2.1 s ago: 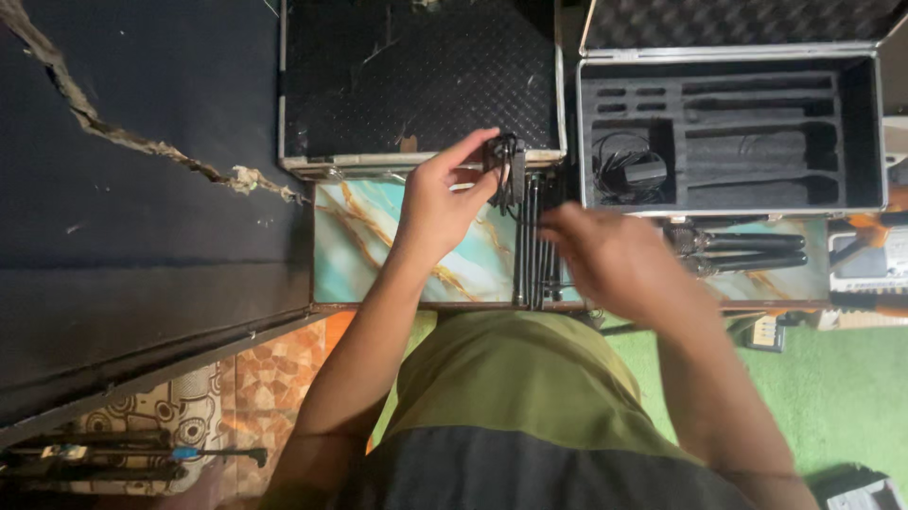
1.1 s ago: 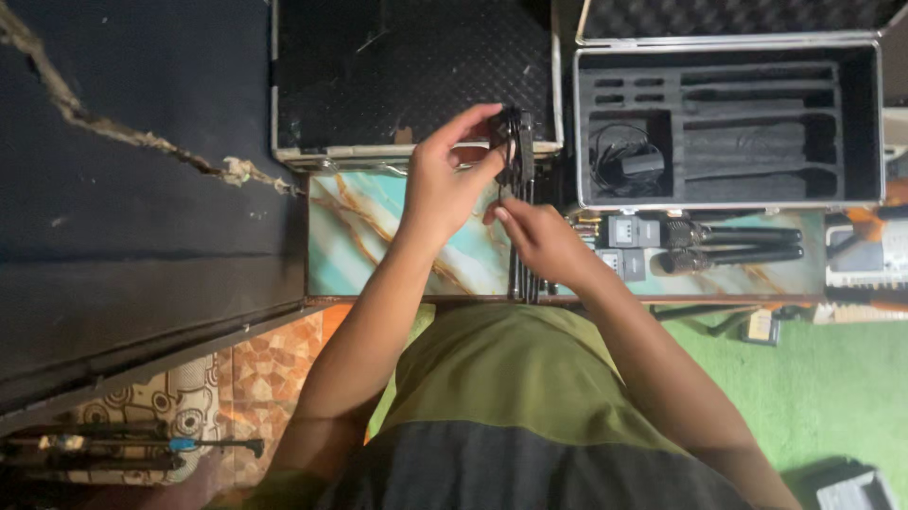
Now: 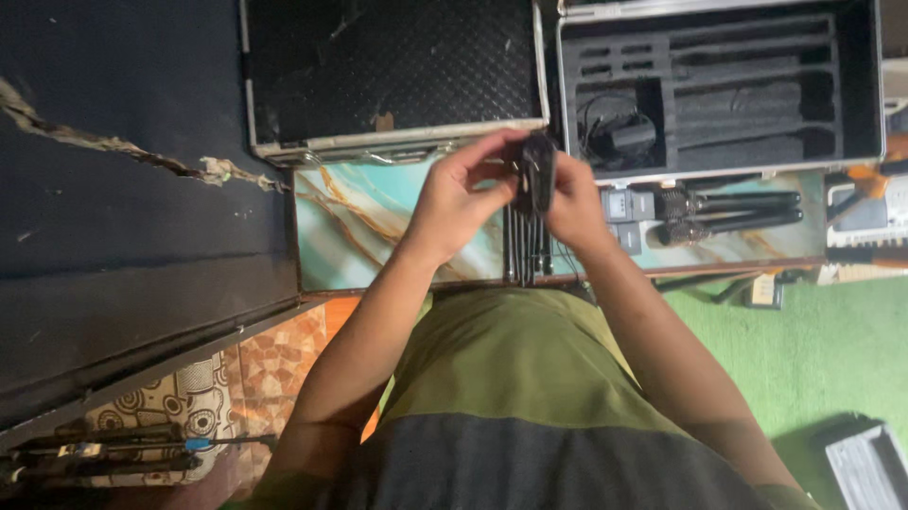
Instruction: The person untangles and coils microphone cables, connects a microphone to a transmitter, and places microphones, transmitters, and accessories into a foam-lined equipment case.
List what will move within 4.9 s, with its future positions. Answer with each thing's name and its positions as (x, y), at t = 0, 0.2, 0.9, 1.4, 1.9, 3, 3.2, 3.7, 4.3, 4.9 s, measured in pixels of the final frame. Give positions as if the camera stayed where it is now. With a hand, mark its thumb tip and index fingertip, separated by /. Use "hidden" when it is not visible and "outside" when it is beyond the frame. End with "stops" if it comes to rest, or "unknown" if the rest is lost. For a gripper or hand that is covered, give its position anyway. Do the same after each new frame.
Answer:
black power adapter with coiled cable: (536, 171) (537, 165) (590, 165) (611, 169) (630, 159) (599, 118) stops
left hand: (519, 185)/(524, 134) (531, 175)/(526, 126) (608, 181)/(604, 131) (654, 178)/(635, 137) (656, 153)/(670, 111) (626, 109)/(621, 83) (636, 114)/(621, 94) (635, 145)/(636, 130) (594, 130)/(591, 125) (589, 141)/(594, 128)
right hand: (521, 174)/(516, 169) (530, 182)/(524, 168) (625, 203)/(611, 170) (660, 195)/(643, 166) (688, 177)/(682, 147) (647, 114)/(641, 79) (645, 118)/(640, 83) (648, 112)/(651, 86) (654, 106)/(649, 94) (660, 113)/(658, 82)

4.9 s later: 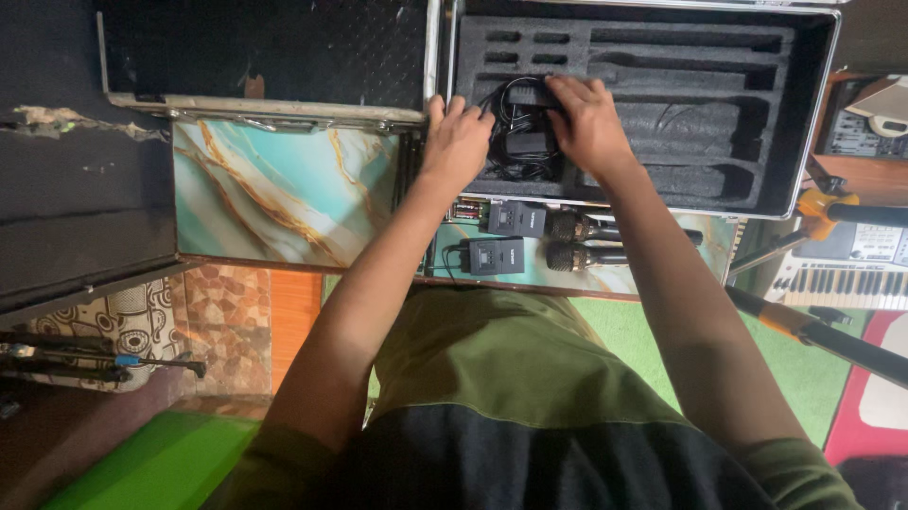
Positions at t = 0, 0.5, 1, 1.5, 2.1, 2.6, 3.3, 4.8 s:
black bodypack transmitter with lapel microphone: (495, 256) (495, 256) (495, 256) (495, 256) (495, 256) (495, 256) (495, 256) (496, 285)
left hand: (477, 137)/(485, 122) (484, 147)/(485, 129) (488, 152)/(485, 137) (448, 200)/(438, 145) (258, 420)/(236, 347) outside/(168, 447) (360, 475)/(351, 442) (489, 355)/(476, 310)
right hand: (553, 114)/(550, 77) (603, 159)/(601, 155) (598, 165)/(598, 156) (636, 211)/(646, 172) (515, 393)/(532, 357) (436, 486)/(454, 458) (531, 493)/(551, 469) (516, 354)/(513, 316)

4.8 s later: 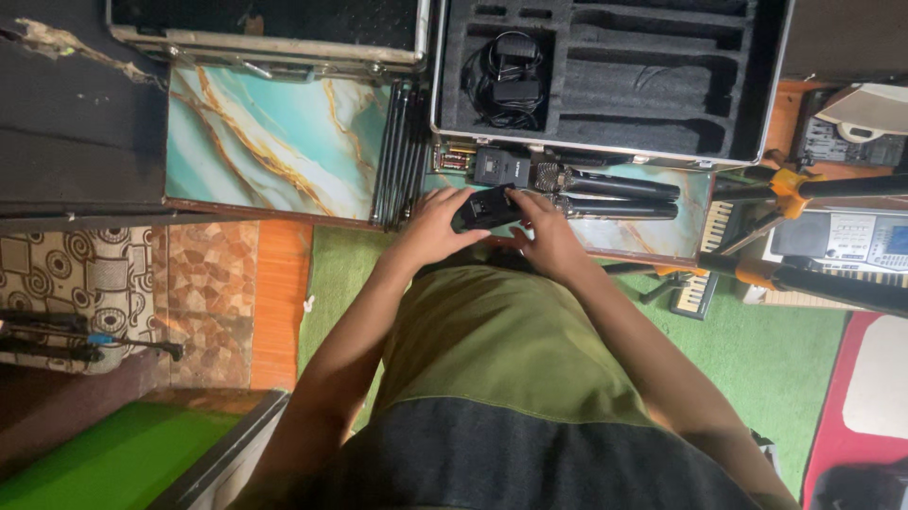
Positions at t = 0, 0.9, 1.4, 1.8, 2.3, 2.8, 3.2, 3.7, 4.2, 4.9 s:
black bodypack transmitter with lapel microphone: (490, 208) (558, 149) (559, 145) (566, 137) (594, 118) (621, 115) (642, 83) (638, 90) (644, 88) (642, 95)
left hand: (485, 234)/(473, 188) (421, 135)/(438, 119) (479, 127)/(487, 123) (500, 115)/(504, 110) (576, 85)/(563, 88) (623, 90)/(618, 86) (649, 52)/(639, 54) (645, 69)/(628, 71) (643, 75)/(642, 48) (646, 66)/(638, 68)
right hand: (512, 233)/(509, 190) (554, 170)/(561, 154) (556, 167)/(561, 153) (534, 178)/(588, 114) (610, 148)/(647, 82) (688, 120)/(701, 65) (697, 76)/(714, 33) (689, 80)/(699, 41) (718, 61)/(723, 33) (712, 82)/(719, 73)

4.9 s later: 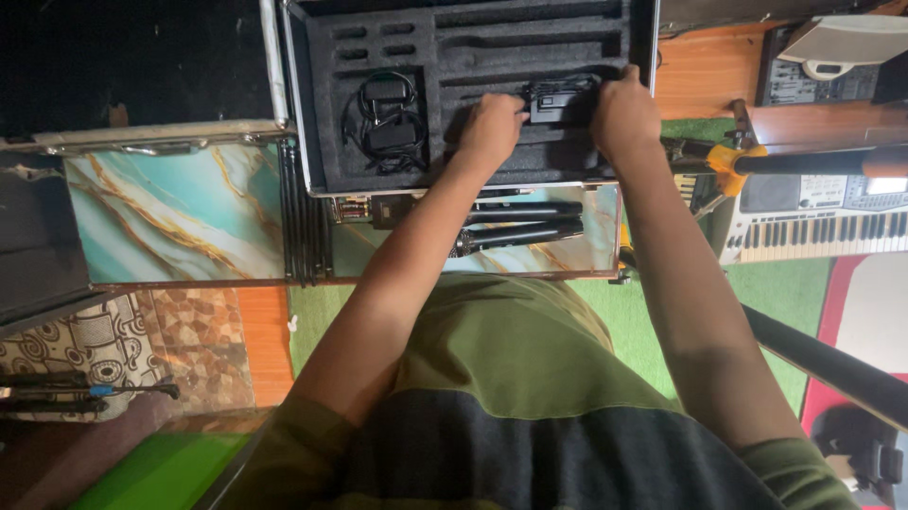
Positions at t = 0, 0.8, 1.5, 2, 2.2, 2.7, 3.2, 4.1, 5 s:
left hand: (526, 112)/(520, 113) (522, 91)/(531, 72) (530, 105)/(526, 76) (535, 124)/(526, 71) (539, 122)/(529, 73) (545, 112)/(529, 84) (538, 112)/(520, 77) (523, 116)/(523, 108) (524, 105)/(516, 90)
right hand: (606, 110)/(614, 97) (612, 95)/(613, 93) (655, 89)/(647, 85) (612, 109)/(612, 105) (607, 95)/(606, 97) (608, 103)/(605, 90) (656, 85)/(645, 72) (606, 118)/(598, 111) (601, 135)/(611, 104)

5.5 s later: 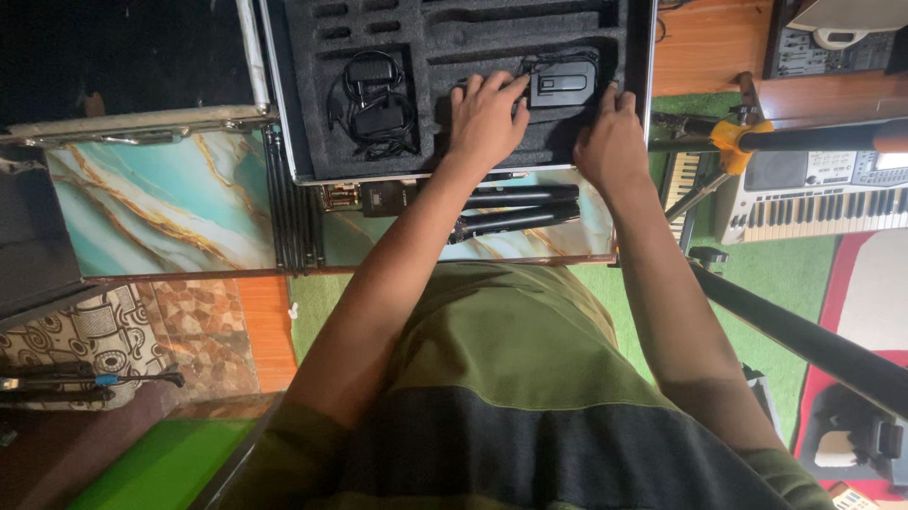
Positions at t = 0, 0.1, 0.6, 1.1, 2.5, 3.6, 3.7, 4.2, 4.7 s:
black bodypack transmitter with lapel microphone: (562, 84) (562, 84) (563, 90) (556, 98) (556, 91) (544, 94) stops
left hand: (522, 107)/(525, 80) (523, 108)/(525, 81) (533, 107)/(539, 72) (524, 113)/(531, 85) (499, 116)/(504, 89) (346, 313)/(304, 235) (309, 365)/(258, 279) outside/(45, 497) (118, 435)/(97, 411)
right hand: (591, 132)/(619, 84) (588, 131)/(618, 83) (587, 134)/(613, 84) (570, 120)/(580, 73) (576, 114)/(581, 70) (586, 262)/(604, 204) (563, 295)/(576, 239) (346, 441)/(327, 410) (278, 410)/(263, 382)

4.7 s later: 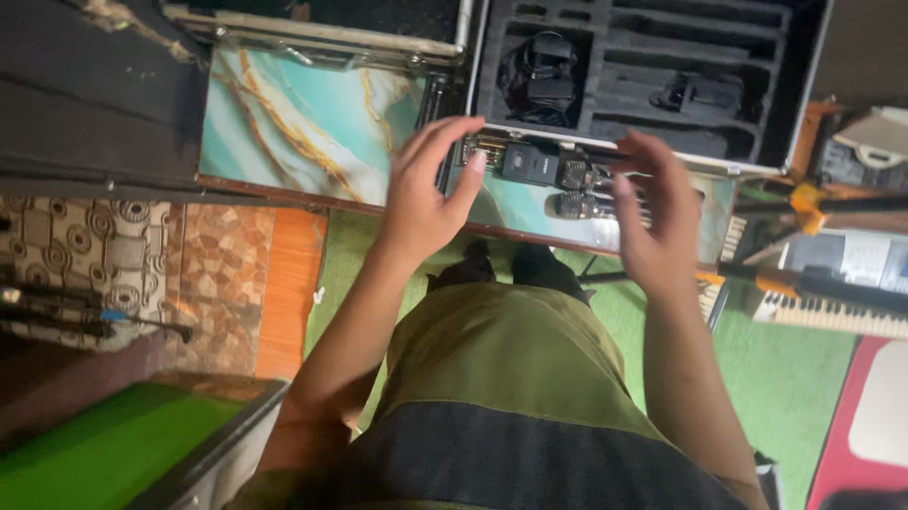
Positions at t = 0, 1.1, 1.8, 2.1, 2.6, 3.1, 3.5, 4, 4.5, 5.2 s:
black bodypack transmitter: (531, 164) (515, 173) (549, 163) (579, 140) (616, 126) (621, 100) (623, 93) (618, 98) stops
left hand: (475, 161)/(473, 128) (496, 172)/(486, 154) (502, 160)/(495, 128) (577, 160)/(565, 123) (646, 130)/(625, 88) (653, 51)/(663, 47) (659, 33)/(665, 37) (660, 35)/(658, 36) (658, 57)/(661, 39) (650, 87)/(654, 46)
right hand: (621, 185)/(632, 145) (518, 204)/(540, 168) (555, 180)/(573, 168) (600, 159)/(599, 158) (674, 133)/(661, 142) (717, 89)/(724, 88) (702, 79)/(722, 20) (680, 85)/(693, 35) (678, 84)/(684, 42) (792, 49)/(788, 28)

